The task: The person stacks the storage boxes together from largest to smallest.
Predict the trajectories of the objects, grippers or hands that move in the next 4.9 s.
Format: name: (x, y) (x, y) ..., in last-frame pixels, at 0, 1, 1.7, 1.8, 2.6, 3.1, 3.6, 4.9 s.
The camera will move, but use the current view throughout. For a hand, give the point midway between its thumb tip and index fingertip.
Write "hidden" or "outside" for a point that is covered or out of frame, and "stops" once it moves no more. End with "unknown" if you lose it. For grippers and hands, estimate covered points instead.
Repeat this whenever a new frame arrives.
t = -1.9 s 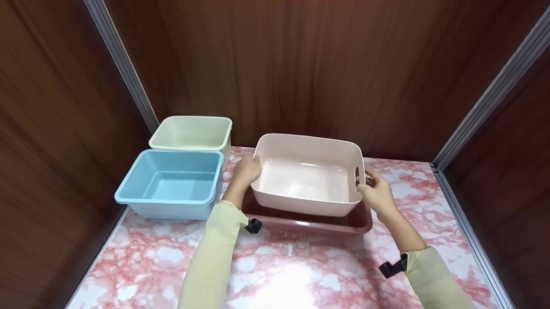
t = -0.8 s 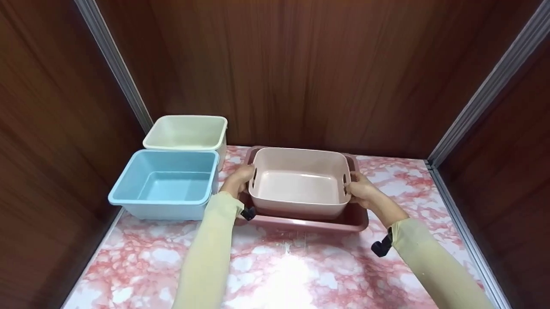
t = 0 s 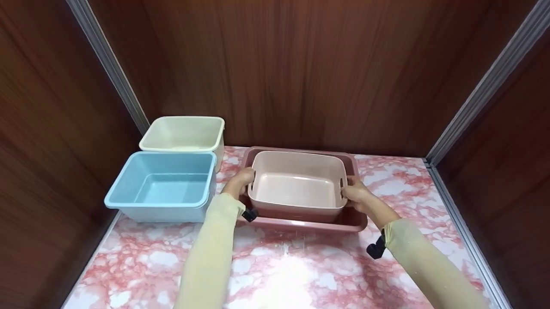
light blue plastic tub: (163, 186) (163, 186) (163, 186) (163, 186) (163, 186) (167, 192) (172, 194) (184, 198)
left hand: (263, 172) (258, 164) (247, 184) (240, 186) (211, 196) (215, 206) (221, 209) (236, 214)
right hand: (346, 183) (349, 180) (351, 190) (351, 190) (352, 192) (353, 192) (354, 193) (360, 193)

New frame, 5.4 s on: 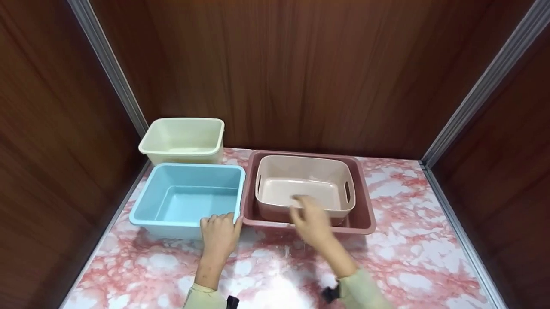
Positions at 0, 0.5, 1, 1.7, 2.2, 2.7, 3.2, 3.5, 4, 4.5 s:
light blue plastic tub: (190, 200) (192, 201) (194, 200) (192, 200) (186, 193) (199, 178) (241, 165) (265, 165) (296, 161) (305, 164)
left hand: (242, 217) (191, 188) (158, 178) (156, 186) (146, 178) (151, 159) (192, 145) (217, 145) (249, 139) (261, 140)
right hand: (297, 198) (256, 198) (248, 199) (243, 201) (242, 191) (262, 175) (304, 163) (326, 163) (356, 161) (363, 165)

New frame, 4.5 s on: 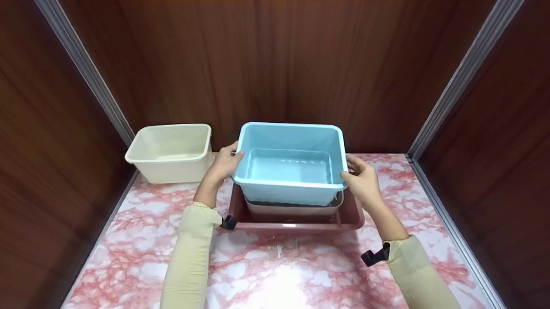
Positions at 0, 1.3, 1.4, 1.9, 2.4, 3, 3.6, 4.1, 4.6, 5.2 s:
light blue plastic tub: (290, 163) (293, 176) (292, 177) stops
left hand: (247, 143) (253, 164) (253, 165) (256, 168) (256, 170) (256, 170) (249, 171) (245, 172) (210, 151) (208, 153)
right hand: (348, 162) (344, 174) (343, 174) (344, 178) (343, 180) (343, 182) (340, 188) (338, 193) stops

